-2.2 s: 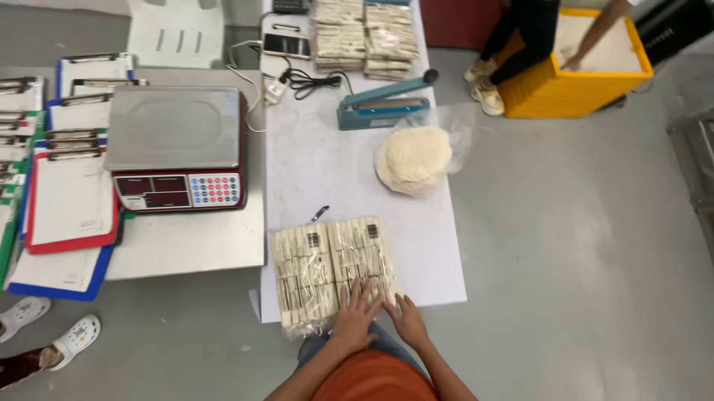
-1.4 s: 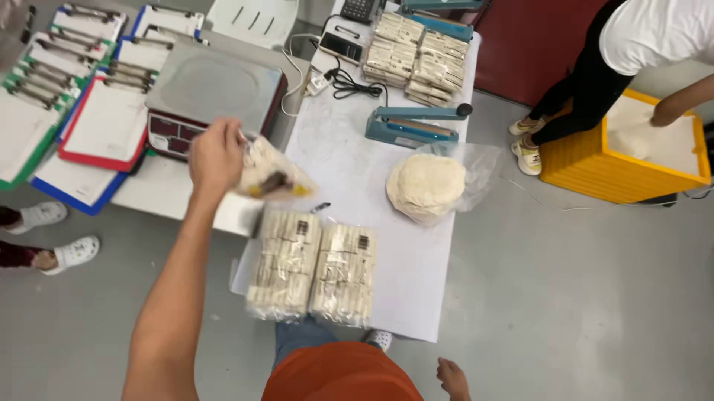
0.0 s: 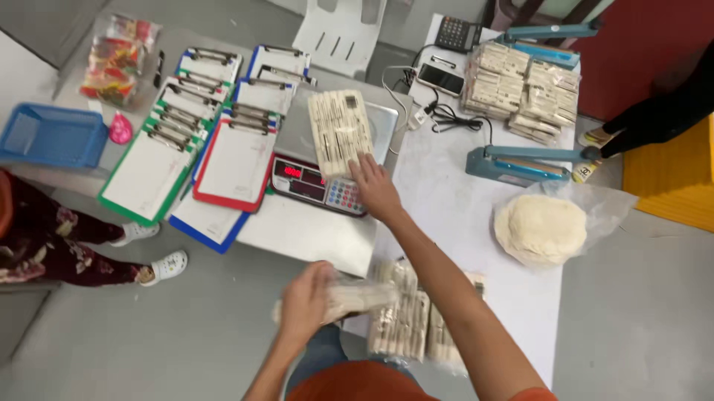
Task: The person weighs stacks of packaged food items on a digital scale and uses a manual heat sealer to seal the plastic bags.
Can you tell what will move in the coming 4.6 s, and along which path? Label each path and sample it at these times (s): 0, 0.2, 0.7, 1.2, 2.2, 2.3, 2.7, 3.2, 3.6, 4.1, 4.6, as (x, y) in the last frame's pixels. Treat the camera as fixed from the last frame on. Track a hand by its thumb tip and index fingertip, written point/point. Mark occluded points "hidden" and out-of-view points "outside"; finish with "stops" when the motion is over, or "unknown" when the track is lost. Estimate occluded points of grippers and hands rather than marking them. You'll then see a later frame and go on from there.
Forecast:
clear bag of pale food rolls: (340, 133) (342, 133) (440, 219) (428, 181) stops
clear bag of pale food rolls: (346, 301) (280, 245) (336, 125) (332, 135) (332, 135) (334, 137) (402, 258) (315, 234) stops
clear bag of pale food rolls: (399, 320) (399, 320) (399, 320) (399, 320) (349, 354) (324, 340) (310, 137) (330, 125) (330, 125) (334, 120) (278, 265)
clear bag of pale food rolls: hidden hidden hidden hidden (384, 303) (384, 303) (384, 303) (384, 303) (384, 303) (402, 295) (372, 163)
left hand: (325, 275)/(333, 269) (275, 224)/(282, 224) (351, 163)/(354, 161) (392, 349)/(415, 338) (332, 338)/(346, 328) (304, 314)/(316, 314) (299, 134)/(304, 134) (290, 221)/(283, 216) (335, 237)/(327, 222) (330, 176)/(346, 151) (247, 238)/(255, 244)
right hand: (358, 195)/(349, 166) (353, 176)/(346, 164) (456, 181)/(453, 183) (437, 229)/(426, 225) (354, 186)/(329, 164) (358, 182)/(342, 158) (419, 237)/(408, 231) (344, 250)/(336, 251) (382, 371)/(379, 327) (414, 342)/(403, 331) (402, 166)/(391, 156)

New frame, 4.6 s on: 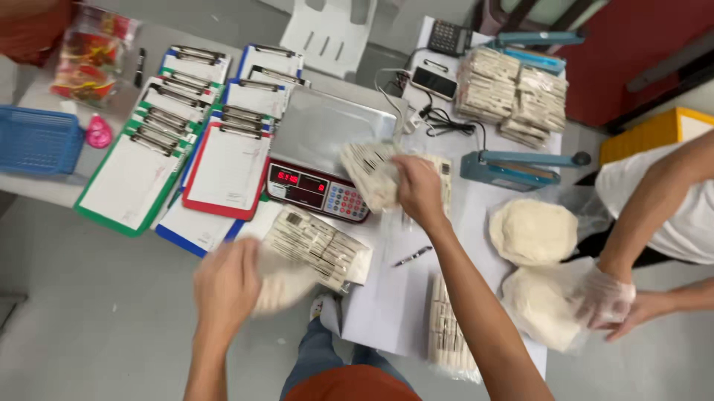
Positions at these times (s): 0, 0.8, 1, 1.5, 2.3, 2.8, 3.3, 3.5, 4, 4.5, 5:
clear bag of pale food rolls: (279, 282) (434, 187) (426, 195) stops
clear bag of pale food rolls: (374, 173) (343, 138) (343, 138) (343, 138) (300, 371) (289, 315) (322, 134) (328, 139) (328, 139) (328, 139) (324, 263)
clear bag of pale food rolls: (451, 327) (451, 327) (451, 327) (464, 322) (350, 142) (352, 145) (396, 261) (413, 316) (397, 311) stops
clear bag of pale food rolls: hidden hidden hidden hidden (455, 328) (455, 328) (455, 328) (455, 328) (455, 328) (455, 328) (480, 320)
left hand: (247, 255)/(255, 261) (445, 207)/(452, 205) (423, 230)/(430, 236) (354, 195)/(359, 171) (289, 361)/(295, 361) (260, 309)/(268, 310) (328, 141)/(332, 134) (354, 204)/(360, 183) (372, 305)/(371, 319) (366, 199)/(358, 165) (292, 236)/(298, 247)
right hand: (405, 176)/(393, 166) (434, 360)/(462, 337) (423, 383)/(456, 344) (504, 354)/(499, 333) (382, 202)/(371, 183) (371, 203)/(376, 164) (428, 261)/(421, 263) (442, 305)/(437, 306) (420, 356)/(424, 341) (469, 390)/(462, 351) (504, 301)/(500, 300)

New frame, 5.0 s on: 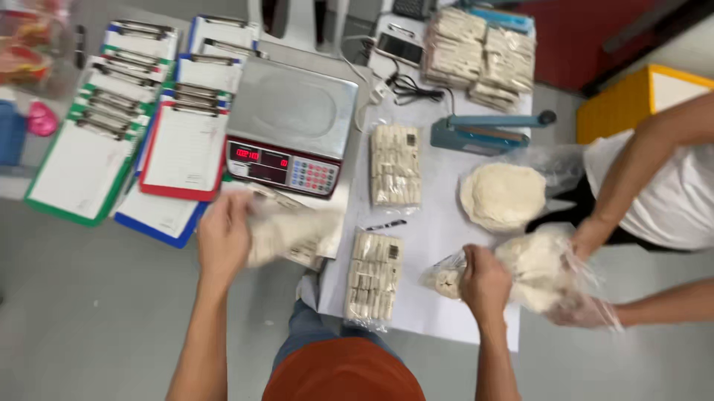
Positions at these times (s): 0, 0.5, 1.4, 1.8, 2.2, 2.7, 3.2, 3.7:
clear bag of pale food rolls: (284, 231) (252, 350) (372, 277) (360, 283) (360, 283) (360, 283) hidden hidden
clear bag of pale food rolls: (448, 278) (307, 116) (308, 116) (308, 116) (344, 173) (381, 261) (377, 273) (381, 271)
left hand: (241, 201)/(249, 213) (253, 357)/(263, 354) (368, 334)/(366, 338) (295, 326)/(296, 331) (217, 341)/(219, 352) (211, 356)/(205, 360) (88, 323)/(92, 328) (87, 239)/(90, 257)
right hand: (469, 257)/(466, 257) (341, 155)/(336, 158) (389, 280)/(400, 252) (344, 174)/(325, 145) (370, 202)/(368, 173) (399, 313)/(392, 295) (339, 274)/(343, 261) (193, 191)/(213, 187)

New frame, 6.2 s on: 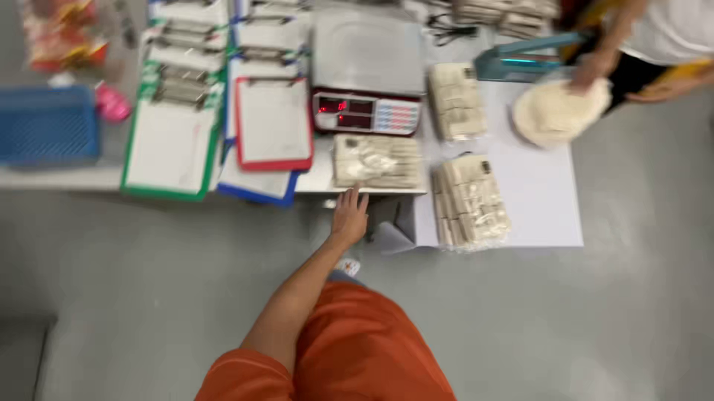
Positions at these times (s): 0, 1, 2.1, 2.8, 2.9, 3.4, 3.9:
clear bag of pale food rolls: (474, 200) (474, 200) (485, 194) (503, 171) (501, 161) (514, 154) (665, 52)
left hand: (364, 215)/(365, 198) (204, 179)/(206, 188) (504, 209)/(456, 199) (536, 158)/(503, 193) (534, 151)/(505, 192) (547, 126)/(537, 124) (698, 63)/(686, 57)

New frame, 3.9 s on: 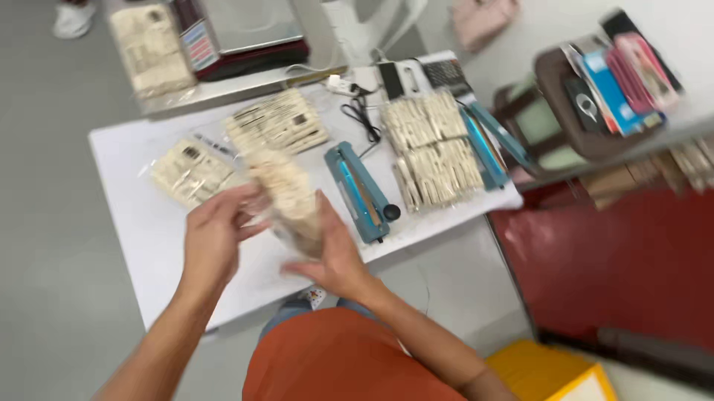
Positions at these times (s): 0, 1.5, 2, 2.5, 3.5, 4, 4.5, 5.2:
clear bag of pale food rolls: (288, 200) (338, 244) (319, 241) (344, 255) (325, 207) (324, 205) (324, 205) (290, 248)
left hand: (237, 199)/(253, 194) (319, 260)/(318, 273) (311, 248)/(310, 259) (326, 264)/(320, 262) (311, 218)/(308, 212) (309, 217)/(308, 213) (310, 217)/(309, 211) (277, 274)/(285, 271)
right hand: (292, 273)/(327, 203) (371, 248)/(366, 240) (338, 250)/(342, 251) (388, 233)/(388, 237) (379, 208)/(387, 227) (380, 207)/(386, 223) (386, 204)/(390, 223) (326, 132)/(330, 128)

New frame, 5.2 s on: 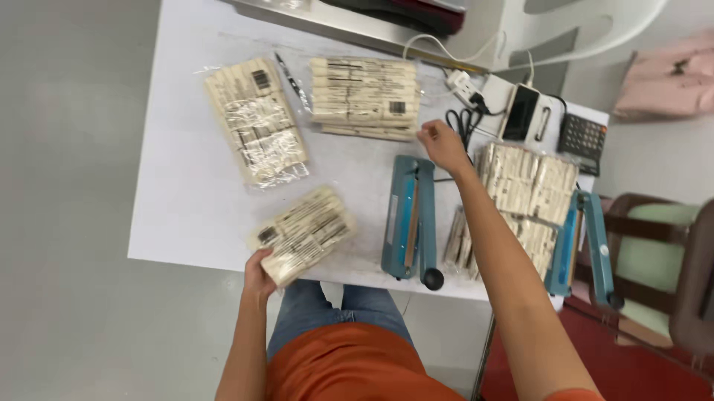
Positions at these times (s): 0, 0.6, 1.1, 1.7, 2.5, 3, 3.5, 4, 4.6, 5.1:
clear bag of pale food rolls: (364, 94) (359, 100) (355, 179) (352, 265) (340, 268) (333, 274) (342, 281) (362, 223) stops
clear bag of pale food rolls: (303, 235) (255, 239) stops
left hand: (276, 251)/(287, 246) (288, 297)/(291, 309) (349, 214)/(334, 167) (333, 270)/(321, 253) (322, 273)/(310, 284) (324, 279)/(308, 294) (317, 279)/(323, 269) (337, 226)/(338, 214) stops
right hand: (417, 139)/(423, 135) (345, 96)/(360, 56) (372, 212)/(388, 167) (387, 281)/(390, 269) (348, 318)/(353, 294) (349, 296)/(345, 296) (397, 283)/(401, 286) (444, 232)/(440, 244) (420, 249)/(414, 273) (420, 249)/(416, 271)

